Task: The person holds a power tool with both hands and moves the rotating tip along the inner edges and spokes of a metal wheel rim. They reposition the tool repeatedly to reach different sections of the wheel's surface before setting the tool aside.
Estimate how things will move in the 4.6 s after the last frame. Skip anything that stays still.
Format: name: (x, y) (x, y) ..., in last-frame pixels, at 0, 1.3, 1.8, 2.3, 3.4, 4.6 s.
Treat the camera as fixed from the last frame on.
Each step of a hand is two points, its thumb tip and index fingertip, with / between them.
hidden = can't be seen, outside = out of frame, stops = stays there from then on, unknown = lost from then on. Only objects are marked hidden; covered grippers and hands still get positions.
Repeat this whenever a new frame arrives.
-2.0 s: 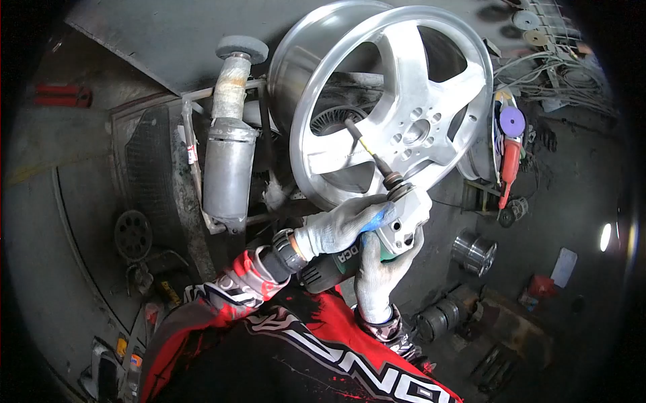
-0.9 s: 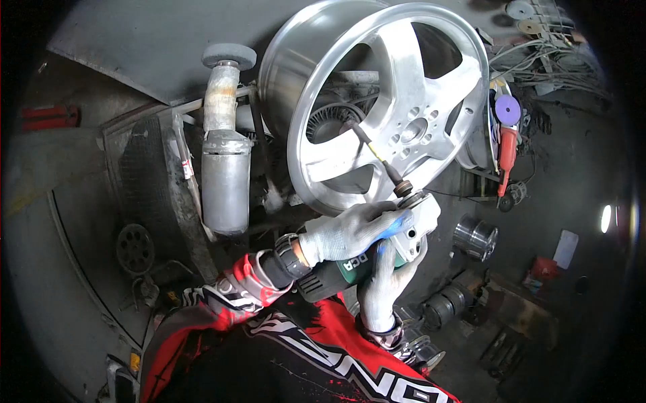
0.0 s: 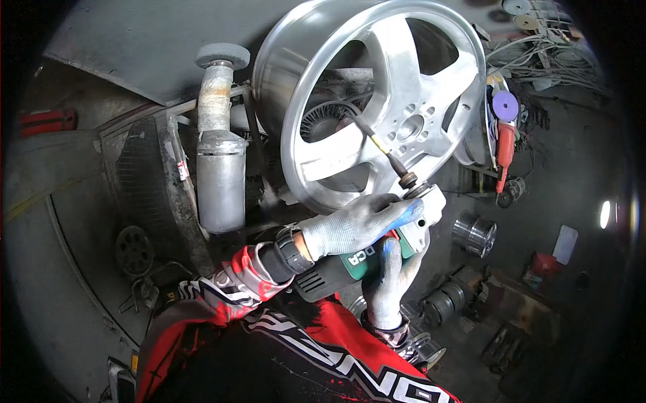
green angle grinder with sanding tip: (405, 235) (399, 242) (405, 237) (397, 241) (386, 247) (400, 241)
left hand: (394, 223)/(413, 207) (388, 232)/(407, 214) (394, 228)/(414, 208) (383, 233)/(405, 211) (367, 239)/(386, 219) (384, 234)/(405, 209)
right hand: (383, 239)/(417, 216) (379, 249)/(414, 222) (386, 243)/(421, 220) (375, 245)/(415, 222) (359, 259)/(403, 229) (376, 248)/(415, 222)

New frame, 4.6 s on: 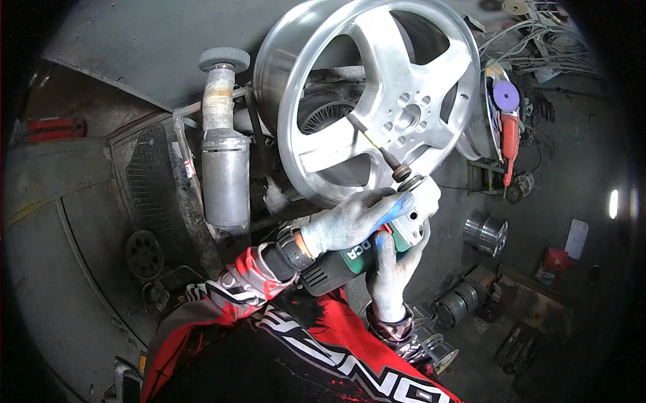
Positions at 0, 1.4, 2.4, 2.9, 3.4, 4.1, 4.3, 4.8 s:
green angle grinder with sanding tip: (401, 228) (382, 237) (405, 220) (392, 229) (403, 218) (393, 221) (386, 231) (397, 226)
left hand: (384, 221)/(404, 194) (365, 234)/(379, 204) (390, 216)/(409, 190) (376, 222)/(392, 192) (380, 208)/(397, 180) (370, 210)/(384, 178) (360, 224)/(374, 192) (373, 218)/(388, 185)
right hand: (376, 235)/(417, 209) (359, 247)/(403, 212) (376, 229)/(425, 200) (367, 238)/(414, 204) (375, 223)/(427, 195) (370, 226)/(421, 197) (363, 241)/(410, 205) (374, 231)/(422, 201)

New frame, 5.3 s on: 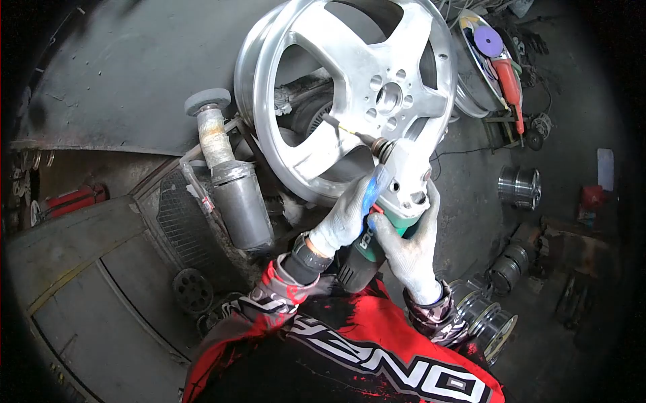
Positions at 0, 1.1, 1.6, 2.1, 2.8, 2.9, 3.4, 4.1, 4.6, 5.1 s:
green angle grinder with sanding tip: (401, 204) (410, 198) (412, 200) (417, 195) (429, 187) (424, 194) (433, 189) (428, 191) (409, 213) (412, 221)
left hand: (374, 201)/(376, 164) (388, 196)/(392, 162) (389, 198)/(394, 167) (397, 188)/(405, 159) (418, 163)/(425, 152) (414, 168)/(419, 161) (418, 184)/(426, 161) (416, 170)/(425, 161) (395, 192)/(398, 191) (394, 203)/(401, 179)
right hand: (372, 217)/(419, 172) (388, 211)/(424, 170) (389, 215)/(422, 171) (394, 206)/(432, 166) (415, 192)/(438, 159) (412, 200)/(430, 166) (421, 199)/(431, 170) (410, 200)/(436, 168) (397, 222)/(408, 188) (391, 240)/(421, 180)

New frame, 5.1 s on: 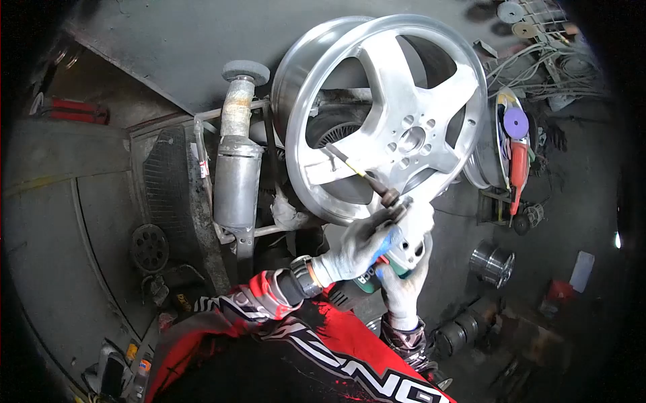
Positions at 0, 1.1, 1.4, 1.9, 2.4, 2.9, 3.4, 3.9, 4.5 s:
green angle grinder with sanding tip: (399, 254) (444, 209) (427, 211) (406, 231) (408, 229) (413, 220) (396, 229) (422, 205) (422, 211)
left hand: (390, 231)/(400, 213) (453, 239)/(455, 206) (432, 240)/(438, 208) (403, 262)/(416, 223) (408, 254)/(417, 210) (415, 247)/(423, 201) (405, 255)/(409, 217) (428, 229)/(434, 203) (428, 243)/(436, 211)
right hand: (375, 265)/(418, 220) (425, 232)/(442, 173) (409, 231)/(430, 179) (391, 253)/(402, 199) (397, 245)/(404, 193) (401, 241)/(410, 186) (392, 245)/(388, 195) (408, 225)/(421, 173) (410, 230)/(422, 178)

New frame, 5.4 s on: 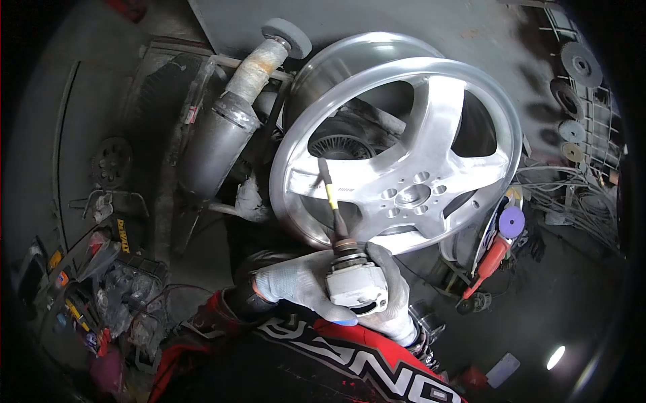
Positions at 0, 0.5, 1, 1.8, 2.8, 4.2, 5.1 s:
green angle grinder with sanding tip: (355, 283) (384, 279) (377, 280) (375, 277) (356, 280) (389, 274) (342, 279)
left hand: (350, 320)/(369, 290) (375, 314)/(395, 287) (369, 318)/(392, 290) (365, 317)/(389, 287) (345, 320)/(370, 291) (380, 311)/(401, 284) (328, 318)/(355, 290)
right hand: (338, 299)/(371, 245) (358, 299)/(399, 247) (351, 299)/(394, 247) (346, 295)/(392, 246) (338, 295)/(371, 248) (361, 293)/(402, 243) (319, 290)/(364, 248)

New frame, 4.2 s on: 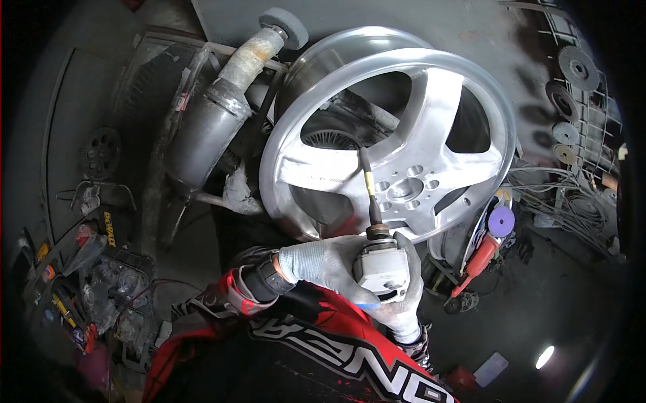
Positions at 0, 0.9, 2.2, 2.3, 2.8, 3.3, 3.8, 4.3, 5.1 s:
green angle grinder with sanding tip: (383, 268) (334, 272) (248, 281) (248, 281) (273, 275) (302, 272) (306, 273) (296, 273) (290, 276)
left hand: (373, 306)/(394, 277) (320, 312)/(348, 284) (220, 312)/(281, 276) (220, 311)/(278, 276) (249, 310)/(294, 277) (284, 308)/(320, 279) (286, 308)/(318, 281) (279, 308)/(310, 280) (273, 312)/(305, 284)
right hand: (353, 287)/(396, 236) (309, 284)/(356, 240) (235, 282)/(282, 250) (234, 281)/(282, 248) (251, 283)/(300, 246) (274, 282)/(332, 244) (276, 285)/(333, 244) (273, 283)/(321, 242) (267, 285)/(318, 244)

